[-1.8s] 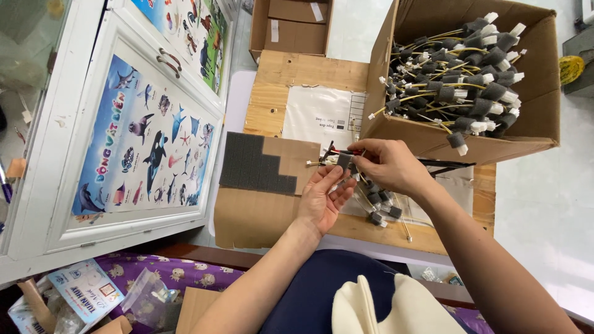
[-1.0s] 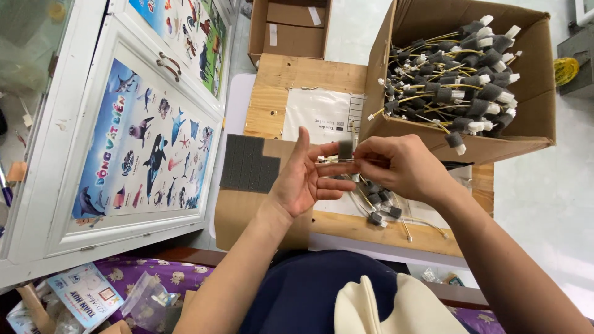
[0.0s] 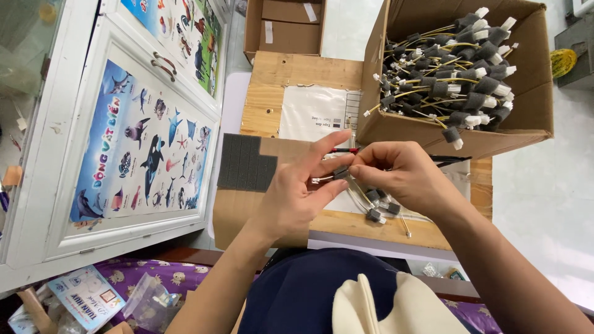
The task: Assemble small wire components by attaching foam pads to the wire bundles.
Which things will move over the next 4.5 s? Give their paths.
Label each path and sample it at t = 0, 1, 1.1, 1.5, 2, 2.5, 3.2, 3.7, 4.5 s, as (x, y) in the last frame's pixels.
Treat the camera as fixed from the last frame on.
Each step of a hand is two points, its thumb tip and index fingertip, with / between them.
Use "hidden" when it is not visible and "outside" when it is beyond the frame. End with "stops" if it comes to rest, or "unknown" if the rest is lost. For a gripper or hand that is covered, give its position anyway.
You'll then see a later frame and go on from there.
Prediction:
brown backing sheet with gray foam pads: (260, 163) (275, 169) (279, 169) (276, 166) (257, 158) stops
yellow wire bundle with white connectors: hidden hidden hidden (366, 165) (375, 164) (371, 158) (367, 161) (378, 167) (362, 165)
gray foam pad: hidden hidden hidden hidden (309, 112) (321, 124) (295, 119) (309, 131) (307, 130)
left hand: (346, 188)/(346, 132) (272, 159)/(277, 139) (273, 174)/(280, 150) (271, 181)/(264, 165) (313, 129)/(299, 118) (329, 143)/(309, 126) (315, 134)/(289, 123) (322, 146)/(299, 133) (321, 146)/(299, 130)
right hand: (354, 169)/(355, 173) (367, 162)/(364, 154) (354, 164)/(362, 150) (370, 167)/(371, 165) (378, 154)/(373, 156) (377, 151)/(357, 160) (369, 162)/(360, 155) (372, 164)/(361, 163) (373, 150)/(369, 132)

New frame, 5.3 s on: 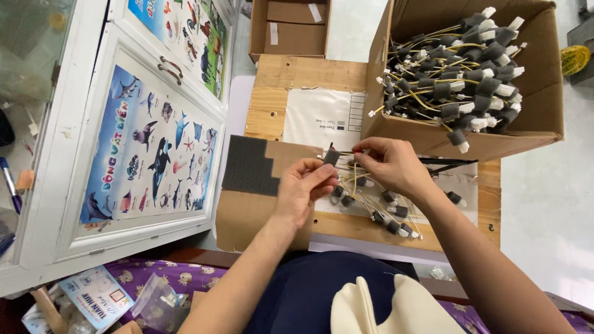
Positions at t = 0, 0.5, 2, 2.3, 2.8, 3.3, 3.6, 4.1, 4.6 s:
yellow wire bundle with white connectors: (355, 154) (355, 157) (361, 169) (376, 157) hidden hidden hidden hidden hidden
gray foam pad: (330, 158) (344, 159) (349, 168) (364, 155) hidden hidden hidden hidden hidden
yellow wire bundle with white connectors: hidden hidden hidden hidden (359, 194) (366, 175) (344, 168) (344, 158) (348, 157)
left hand: (326, 167)/(325, 165) (339, 166)/(339, 167) (344, 174)/(338, 118) (354, 165)/(340, 116) (355, 201)/(355, 198) (358, 176)/(358, 171) (338, 172)/(339, 168) (259, 159)/(265, 141) (264, 158)/(248, 145)
right hand: (357, 156)/(357, 152) (356, 157)/(356, 150) (366, 169)/(369, 166) (380, 156)/(377, 157) (385, 165)/(380, 155) (374, 184)/(373, 188) (344, 150)/(344, 146) (347, 162)/(344, 154) (352, 162)/(348, 152)

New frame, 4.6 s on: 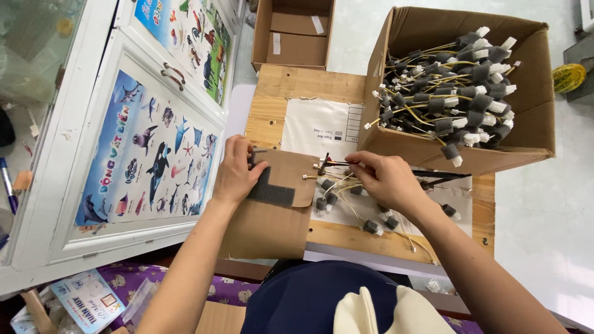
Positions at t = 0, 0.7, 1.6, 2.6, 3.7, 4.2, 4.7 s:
yellow wire bundle with white connectors: (350, 164) (352, 164) (356, 170) (355, 179) (373, 168) (384, 170) hidden
gray foam pad: (258, 151) (342, 169) (350, 171) (343, 178) (360, 160) (369, 160) hidden
yellow wire bundle with white connectors: hidden hidden hidden hidden (356, 189) (364, 188) (380, 199)
left hand: (267, 163)/(251, 150) (337, 174)/(334, 176) (343, 164)/(341, 174) (345, 184)/(346, 164) (347, 198)/(344, 173) (356, 193)/(361, 191) (361, 195)/(363, 200)
right hand: (353, 169)/(350, 160) (353, 169)/(351, 159) (359, 174)/(354, 156) (357, 180)/(359, 178) (372, 165)/(370, 169) (384, 164)/(381, 167) (433, 129)/(440, 95)

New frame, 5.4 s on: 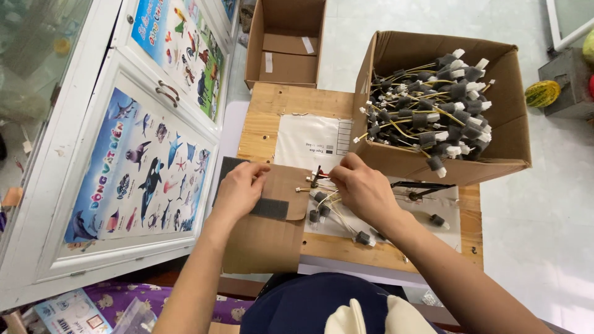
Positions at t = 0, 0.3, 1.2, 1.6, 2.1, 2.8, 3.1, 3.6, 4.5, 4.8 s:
yellow wire bundle with white connectors: (332, 178) (337, 177) (345, 180) (348, 183) (344, 192) (349, 193) (347, 197) hidden hidden hidden
gray foam pad: hidden hidden (334, 183) (339, 184) (333, 194) (336, 190) (336, 199) hidden hidden hidden
yellow wire bundle with white connectors: hidden hidden hidden hidden hidden hidden hidden (333, 198) (330, 180) (334, 176)
left hand: (265, 170)/(265, 161) (257, 200)/(263, 182) (328, 189)/(327, 188) (333, 179)/(329, 186) (312, 169)/(333, 182) (329, 200)/(331, 161) (337, 206)/(332, 166) (323, 209)/(314, 204) (311, 193)/(312, 188) (247, 171)/(251, 153)
right hand: (333, 180)/(333, 177) (341, 179)/(338, 174) (344, 182)/(343, 175) (350, 187)/(344, 172) (349, 194)/(347, 188) (351, 195)/(353, 196) (349, 194)/(351, 206) (419, 119)/(423, 102) (331, 173)/(329, 168) (337, 181)/(335, 175)

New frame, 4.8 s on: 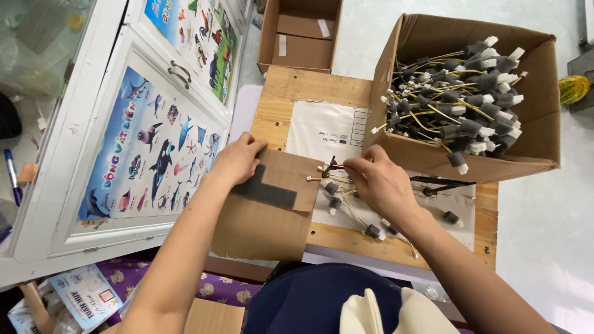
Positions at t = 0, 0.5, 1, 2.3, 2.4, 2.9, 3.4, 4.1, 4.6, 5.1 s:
yellow wire bundle with white connectors: (345, 168) (351, 169) (357, 170) (360, 172) (362, 172) (362, 173) (362, 183) (395, 150) (427, 151) (427, 151)
gray foam pad: hidden (247, 149) (347, 177) (353, 174) (353, 173) (348, 170) (348, 178) (376, 151) hidden hidden
left hand: (255, 158)/(260, 140) (260, 164)/(245, 145) (340, 184)/(340, 185) (347, 169)/(346, 182) (348, 173)/(351, 191) (306, 141)/(353, 165) (328, 157)/(345, 151) (356, 182)/(351, 148) (356, 209)/(365, 204) (353, 189)/(357, 193)
right hand: (348, 173)/(346, 167) (354, 173)/(351, 164) (359, 174)/(355, 165) (362, 176)/(362, 167) (363, 173)/(365, 167) (367, 180)/(365, 171) (365, 189)/(363, 181) (400, 152)/(399, 152) (352, 193)/(349, 170) (354, 182)/(342, 178)

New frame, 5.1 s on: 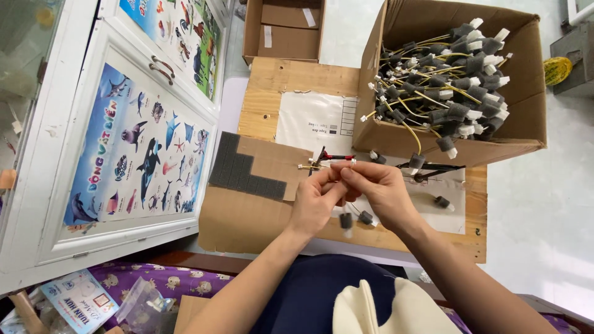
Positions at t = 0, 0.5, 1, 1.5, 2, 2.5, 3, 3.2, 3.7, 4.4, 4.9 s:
yellow wire bundle with white connectors: (345, 186) (335, 165) (346, 163) (350, 163) (353, 163) (354, 162) (359, 146) (354, 165) (351, 177) stops
gray foam pad: hidden hidden hidden (316, 171) (339, 167) (344, 165) (345, 141) (338, 160) (337, 170) (338, 169) (343, 179)
left hand: (347, 181)/(351, 184) (259, 158)/(260, 151) (247, 182)/(244, 162) (307, 172)/(296, 157) (330, 172)/(327, 172) (333, 166)/(334, 175) (298, 139)/(351, 155) (296, 140)/(350, 154) (326, 160)/(337, 147) (327, 174)/(325, 133) (346, 191)/(339, 135)
right hand: (347, 173)/(336, 170) (334, 165)/(329, 153) (348, 169)/(336, 149) (353, 169)/(347, 142) (355, 167)/(350, 144) (357, 168)/(356, 153) (361, 145)/(360, 146) (359, 166)/(361, 167) (355, 178)/(357, 176) (355, 176)/(360, 178) (357, 172)/(355, 181)

